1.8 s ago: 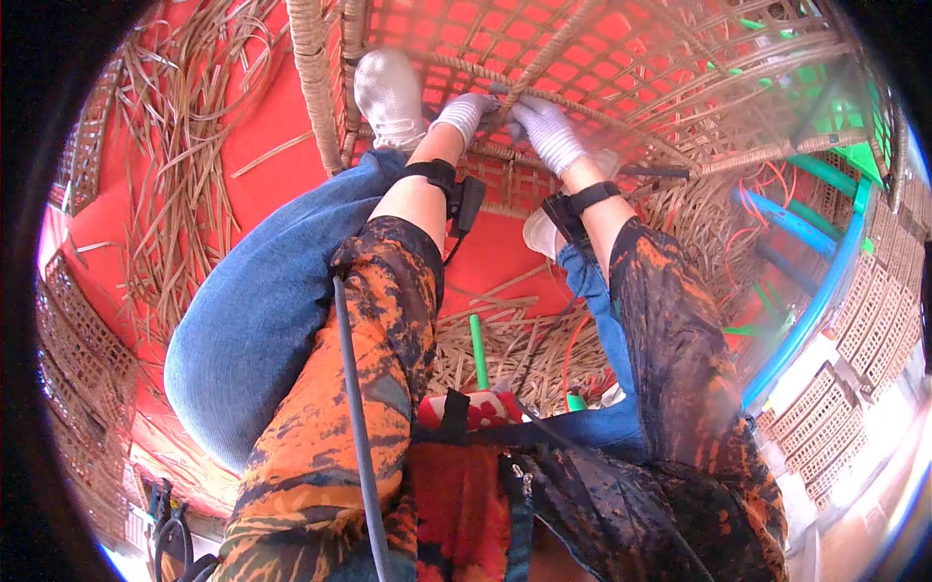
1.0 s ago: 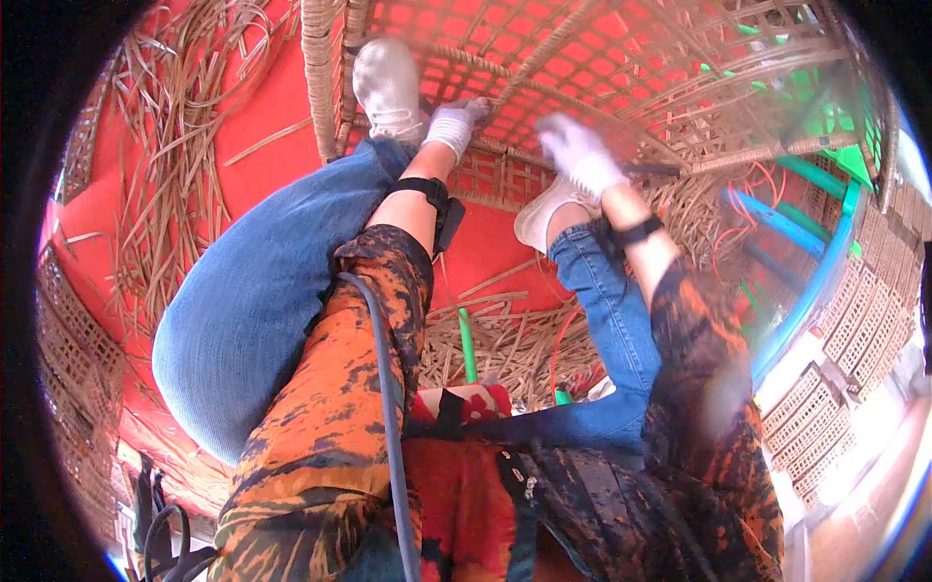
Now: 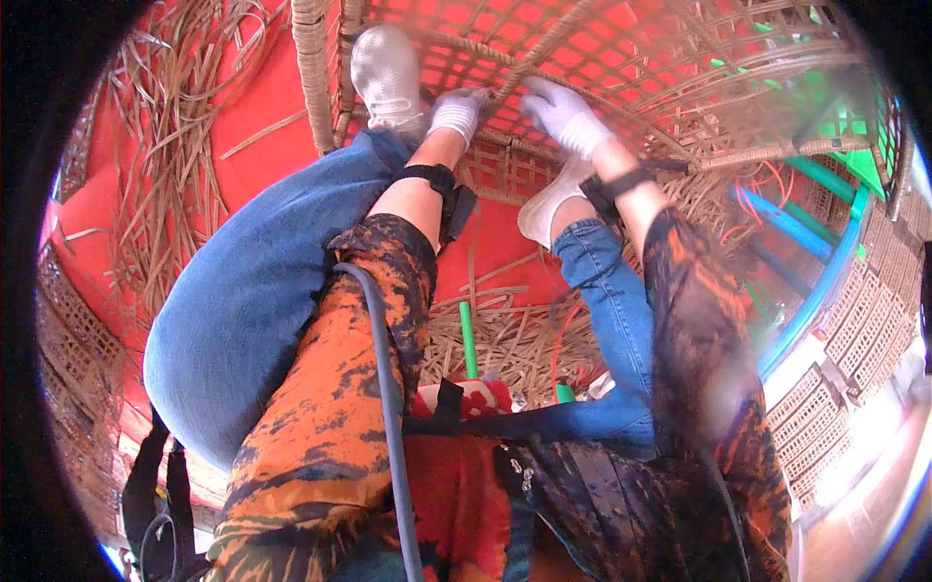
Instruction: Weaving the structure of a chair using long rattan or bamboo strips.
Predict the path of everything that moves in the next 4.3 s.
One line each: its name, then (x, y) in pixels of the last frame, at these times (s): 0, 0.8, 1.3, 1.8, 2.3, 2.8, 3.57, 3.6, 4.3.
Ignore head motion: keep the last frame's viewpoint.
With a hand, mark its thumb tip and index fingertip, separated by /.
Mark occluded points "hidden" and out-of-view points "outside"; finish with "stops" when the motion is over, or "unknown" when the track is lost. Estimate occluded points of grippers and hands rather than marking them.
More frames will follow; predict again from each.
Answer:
woven rattan chair frame: (568, 65) (570, 65) (556, 38) (614, 7) (614, 7) (614, 7) (614, 7) (614, 7) (594, 98)
long rattan strip: (507, 138) (486, 218) hidden hidden hidden hidden (619, 220) (604, 230) (429, 354)
left hand: (491, 93)/(487, 89) (483, 94)/(481, 94) (494, 110)/(484, 106) (540, 125)/(518, 105) outside unknown
right hand: (525, 100)/(518, 88) (538, 131)/(532, 121) (507, 143)/(513, 137) (480, 268)/(484, 255) (494, 302)/(496, 290) (484, 278)/(486, 270) (475, 319)/(467, 300) (473, 322)/(465, 304) (458, 347)/(457, 333)

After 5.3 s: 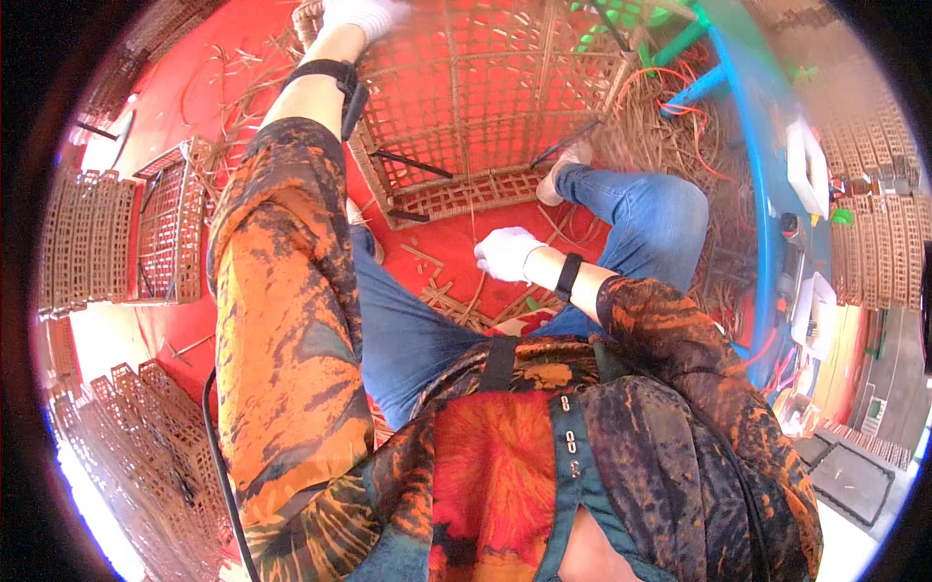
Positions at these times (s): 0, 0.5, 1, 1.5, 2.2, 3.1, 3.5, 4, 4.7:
woven rattan chair frame: (473, 95) (473, 97) (473, 96) (466, 96) (475, 112) (476, 122) stops
long rattan strip: (475, 233) (457, 195) (460, 194) (460, 211) (470, 205) (488, 221) (469, 169) (483, 171) (489, 179)
left hand: (406, 2)/outside (377, 2)/outside (380, 10)/outside (428, 159)/(426, 160) (468, 150)/(455, 147) (462, 167)/(461, 161) (461, 154)/(463, 161) (461, 161)/(461, 165) (467, 158)/(459, 159)
right hand: (484, 264)/(492, 264) (458, 233)/(466, 235) (464, 238)/(471, 240) (469, 250)/(477, 251) (469, 276)/(476, 276) (470, 151)/(464, 151) (470, 164)/(478, 165) (481, 161)/(478, 159) (488, 222)/(498, 222)

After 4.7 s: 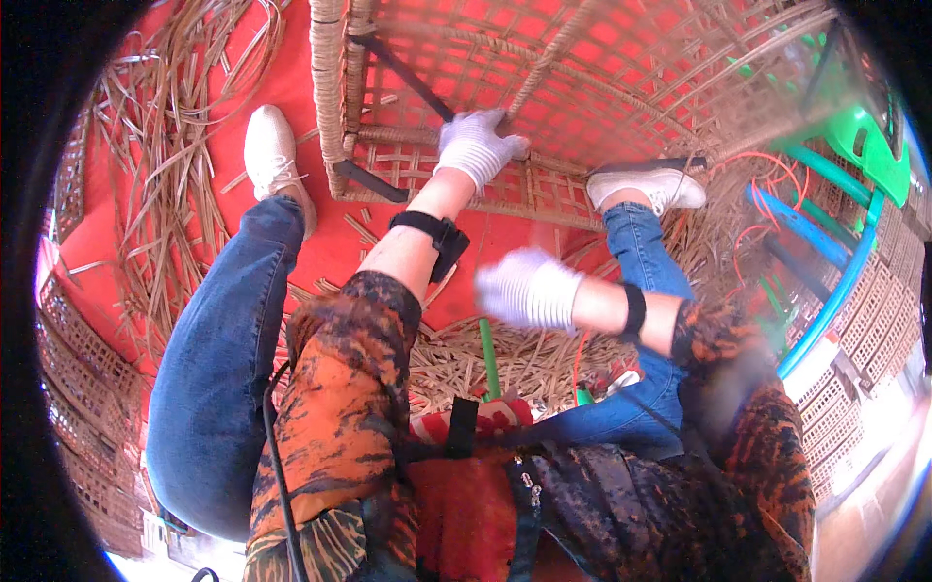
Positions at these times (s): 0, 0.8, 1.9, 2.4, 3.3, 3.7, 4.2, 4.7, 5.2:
woven rattan chair frame: (553, 80) (552, 82) (549, 84) (551, 85) (548, 93) (550, 96) (548, 94) (539, 98) (544, 92)
long rattan strip: (527, 204) (523, 144) (554, 234) (510, 253) (487, 232) (476, 233) (496, 203) (477, 206) (497, 182)
left hand: (509, 127)/(493, 112) (511, 127)/(503, 116) (491, 121)/(474, 121) (489, 130)/(487, 123) (485, 126)/(480, 124) (468, 135)/(462, 133) (487, 142)/(488, 134) (467, 136)/(454, 148) (479, 135)/(452, 143)
right hand: (492, 287)/(504, 286) (535, 147)/(543, 148) (506, 162)/(520, 155) (525, 180)/(529, 175) (500, 139)/(494, 131) (502, 150)/(512, 141) (495, 265)/(499, 260) (500, 143)/(482, 134) (501, 214)/(512, 213)

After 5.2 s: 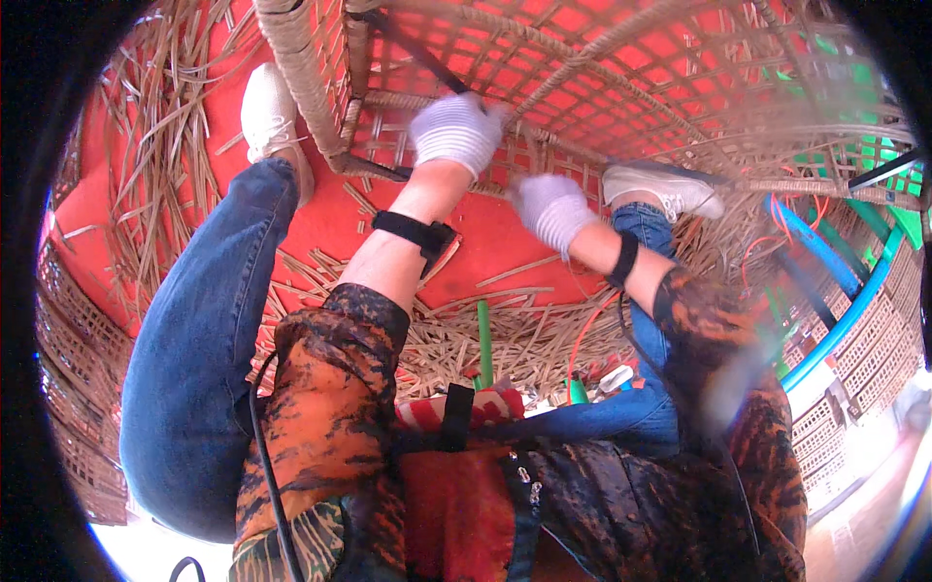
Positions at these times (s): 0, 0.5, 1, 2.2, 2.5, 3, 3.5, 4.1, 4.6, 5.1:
long rattan strip: (513, 160) (504, 120) (498, 125) (474, 192) (469, 205) (509, 182) (511, 171) (492, 124) (502, 221) (512, 210)
left hand: (497, 108)/(467, 114) (487, 115)/(471, 119) (483, 106)/(464, 115) (484, 106)/(460, 112) (481, 105)/(454, 113) (506, 116)/(483, 119) (511, 139)/(503, 142) (472, 124)/(465, 131) (501, 127)/(500, 110) (505, 148)/(510, 116)
right hand: (513, 194)/(524, 195) (535, 117)/(524, 103) (522, 121)/(516, 114) (511, 122)/(498, 112) (521, 127)/(529, 123) (498, 247)/(508, 244) (520, 219)/(521, 212) (504, 120)/(511, 106) (505, 114)/(519, 111) (505, 126)/(506, 114)

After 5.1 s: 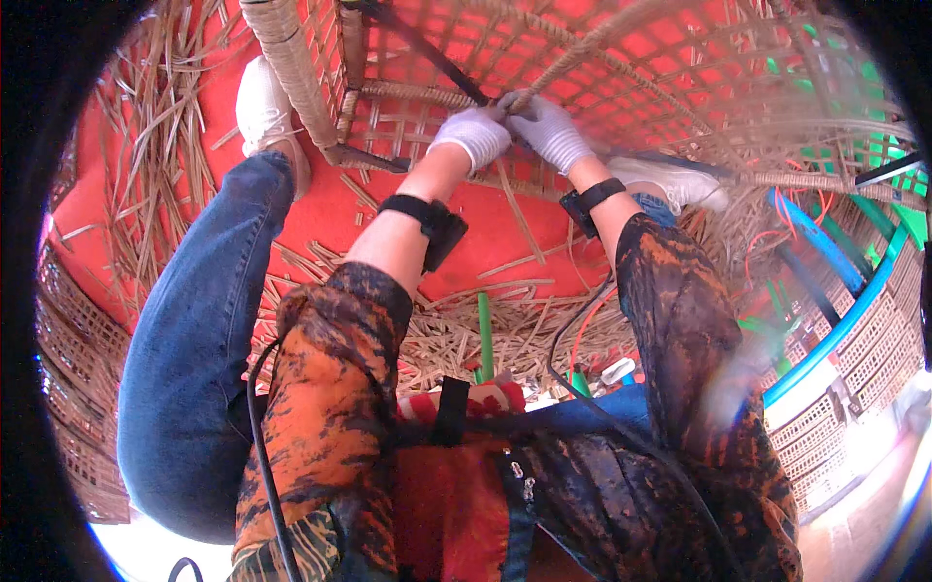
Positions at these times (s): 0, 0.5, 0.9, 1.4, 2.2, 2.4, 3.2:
woven rattan chair frame: (582, 65) (576, 71) (576, 73) (575, 69) (623, 25) outside (626, 118)
long rattan strip: (513, 201) (498, 186) (500, 120) (517, 134) hidden hidden hidden
left hand: (506, 138)/(511, 105) (490, 113)/(489, 106) (488, 98)/(479, 90) (516, 110)/(506, 100) (413, 139)/(405, 130) (423, 145)/(424, 123) (217, 236)/(150, 193)
right hand: (506, 116)/(506, 103) (515, 114)/(525, 107) (509, 128)/(521, 129) (519, 164)/(531, 162) (526, 183)/(531, 172) (531, 166)/(537, 162) (499, 200)/(503, 195)

